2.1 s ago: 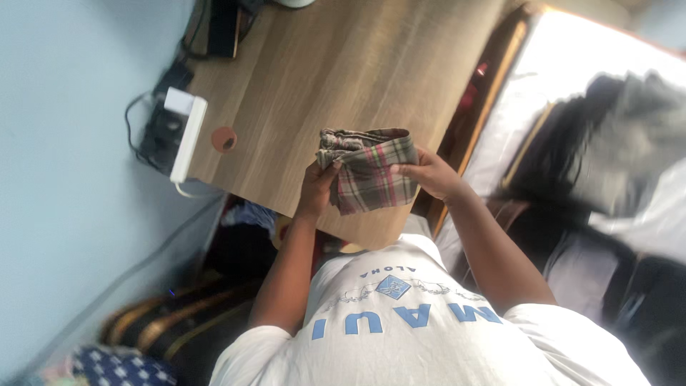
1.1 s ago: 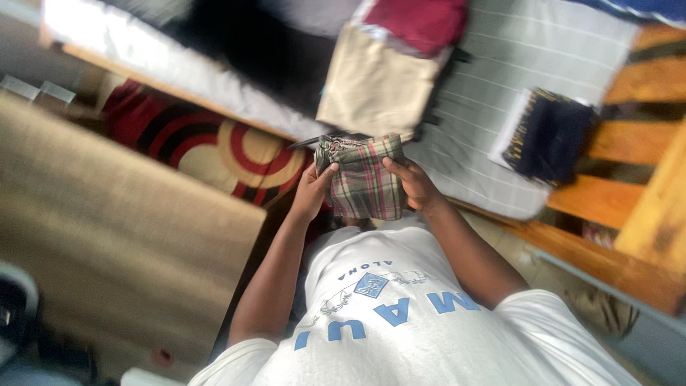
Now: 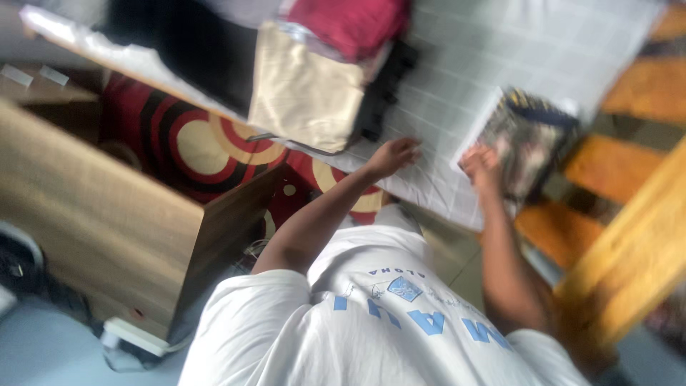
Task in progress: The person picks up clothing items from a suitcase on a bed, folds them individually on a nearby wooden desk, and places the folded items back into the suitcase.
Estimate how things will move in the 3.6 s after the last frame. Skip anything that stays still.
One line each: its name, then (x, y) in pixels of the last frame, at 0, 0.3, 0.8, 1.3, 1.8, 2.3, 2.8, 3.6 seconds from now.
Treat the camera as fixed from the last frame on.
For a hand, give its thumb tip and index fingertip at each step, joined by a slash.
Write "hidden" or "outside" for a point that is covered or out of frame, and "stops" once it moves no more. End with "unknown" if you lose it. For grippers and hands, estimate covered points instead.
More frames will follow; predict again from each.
lavender-grey trousers: (249, 9) (249, 9) (249, 9) (249, 9) outside (148, 46) (20, 201) outside
left hand: (414, 152)/(418, 144) (305, 159)/(310, 152) (219, 176)/(228, 171) (223, 139)/(234, 134) (212, 127)/(223, 122) (181, 94)/(185, 93) (12, 235)/outside outside
right hand: (472, 154)/(473, 156) (340, 173)/(336, 171) (269, 141)/(272, 135) (248, 73)/(252, 70) (285, 3)/outside (164, 132)/(169, 129) (7, 131)/(22, 101) outside

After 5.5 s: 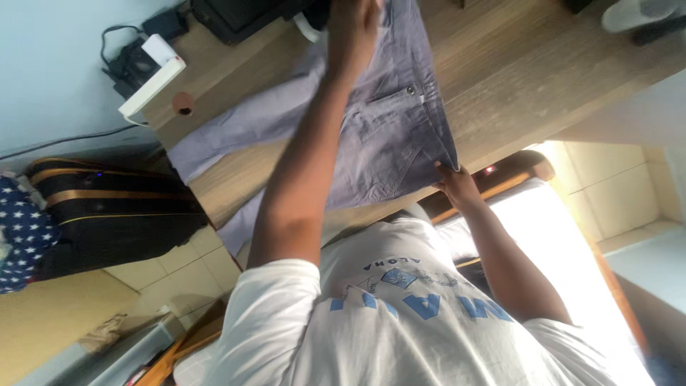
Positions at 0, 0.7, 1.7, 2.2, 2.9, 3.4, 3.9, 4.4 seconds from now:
lavender-grey trousers: (359, 134) (332, 123) (397, 98) (397, 98) (397, 98) (387, 107) (371, 131) (307, 88)
left hand: (374, 8)/(371, 3) (363, 202)/(364, 183) (447, 173)/(443, 164) (445, 135)/(446, 125) (337, 147)/(320, 124) (270, 154)/(265, 137) (228, 193)/(217, 186) (171, 205)/(156, 193)
right hand: (437, 160)/(433, 160) (420, 87)/(424, 87) unknown

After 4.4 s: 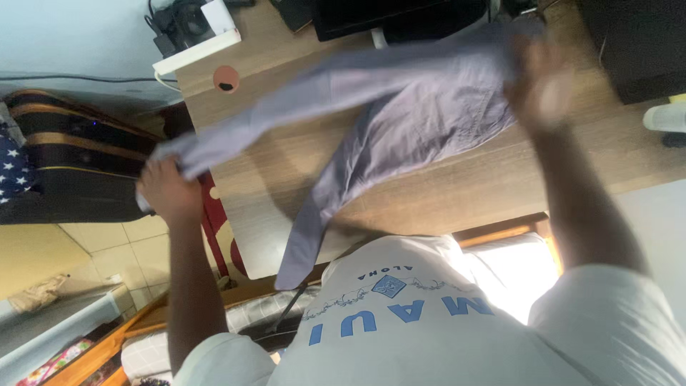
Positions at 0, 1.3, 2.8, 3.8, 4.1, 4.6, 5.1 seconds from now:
lavender-grey trousers: (386, 102) (402, 128) (433, 150) (436, 155) (455, 154) (411, 177) (408, 172)
left hand: (190, 181)/(178, 165) (484, 148)/(488, 135) (417, 209)/(421, 198) (331, 244)/(320, 225) (328, 228)/(326, 224) (287, 195)/(285, 188) (302, 238)/(296, 224)
right hand: (512, 77)/(514, 54) (509, 148)/(512, 136) (554, 149)/(557, 145) (461, 103)/(478, 86) (407, 187)/(408, 181) (338, 188)/(327, 184) (306, 206)/(309, 207)

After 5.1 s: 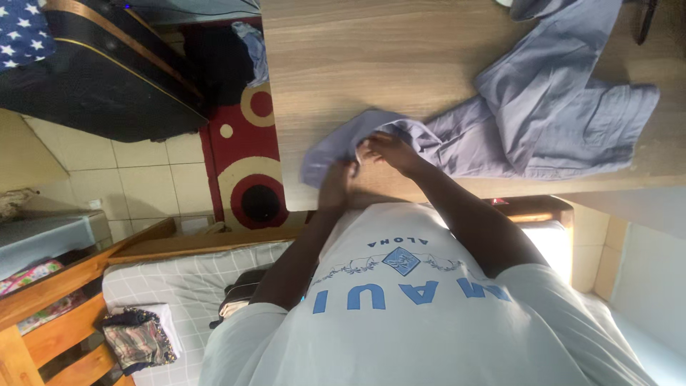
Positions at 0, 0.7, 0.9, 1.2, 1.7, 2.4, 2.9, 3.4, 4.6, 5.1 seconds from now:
lavender-grey trousers: (498, 123) (482, 131) (456, 134) (447, 133) (453, 142) (438, 135) (450, 135) (476, 135) (441, 122) (445, 124)
left hand: (353, 179)/(350, 163) (257, 135)/(258, 124) (245, 134)/(242, 132) (356, 123)/(362, 111) (484, 109)/(495, 83) (475, 71)/(466, 74) (448, 83)/(447, 77) (306, 134)/(280, 114) (533, 108)/(525, 72) (462, 115)/(462, 121)
right hand: (369, 144)/(367, 148) (439, 126)/(447, 107) (443, 115)/(455, 95) (469, 120)/(494, 103) (568, 102)/(570, 100) (503, 152)/(502, 128) (481, 145)/(479, 129) (436, 135)/(457, 106) (489, 134)/(491, 121) (586, 85)/(557, 68)

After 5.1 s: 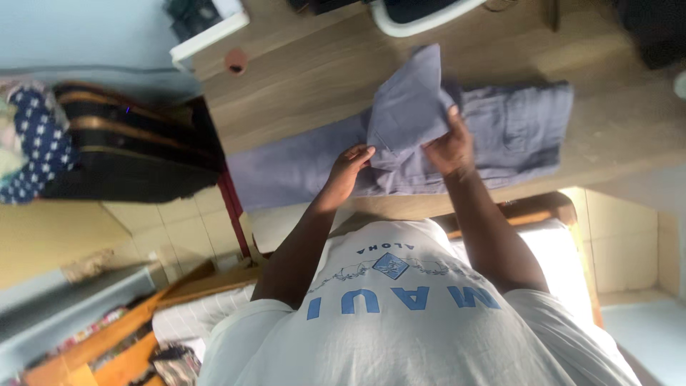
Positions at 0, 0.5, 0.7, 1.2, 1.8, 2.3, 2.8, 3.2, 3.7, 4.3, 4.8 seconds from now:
lavender-grey trousers: (413, 139) (405, 143) (396, 147) (404, 143) (393, 149) (407, 150) (372, 158) (390, 148) (390, 148) (390, 148) (363, 171)
left hand: (370, 150)/(376, 153) (244, 172)/(270, 162) (196, 189)/(227, 172) (269, 186)/(226, 172) (213, 215)/(208, 206) (249, 183)/(230, 161) (240, 163)/(236, 157) (275, 197)/(284, 176) (328, 192)/(339, 164) (284, 203)/(303, 186) (246, 187)/(259, 184)
right hand: (454, 108)/(431, 95) (286, 186)/(281, 181) (270, 213)/(258, 194) (298, 199)/(289, 186) (299, 193)/(299, 184) (277, 200)/(281, 199) (257, 223)/(264, 217) (316, 190)/(320, 183) (432, 153)/(466, 158) (416, 168)/(437, 159) (253, 208)/(273, 206)

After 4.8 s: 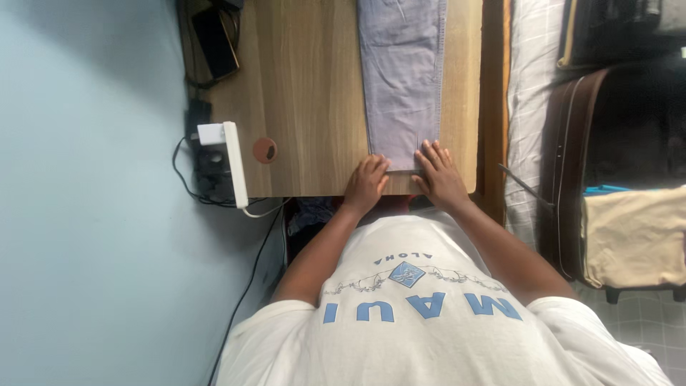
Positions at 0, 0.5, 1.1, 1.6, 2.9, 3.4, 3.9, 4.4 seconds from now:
lavender-grey trousers: (403, 59) (397, 30) (426, 20) (426, 55) (416, 75) (413, 75) (406, 83) (394, 136)
left hand: (387, 179)/(388, 162) (378, 159)/(377, 154) (396, 204)/(406, 191) (390, 232)/(390, 220) (398, 102)/(388, 66) (417, 190)/(405, 152) (383, 197)/(396, 184) (360, 249)/(368, 240)
right hand: (414, 175)/(418, 149) (429, 169)/(424, 155) (466, 200)/(464, 194) (465, 219)/(456, 207) (454, 115)/(470, 85) (423, 168)/(423, 133) (438, 202)/(423, 180) (428, 253)/(425, 239)

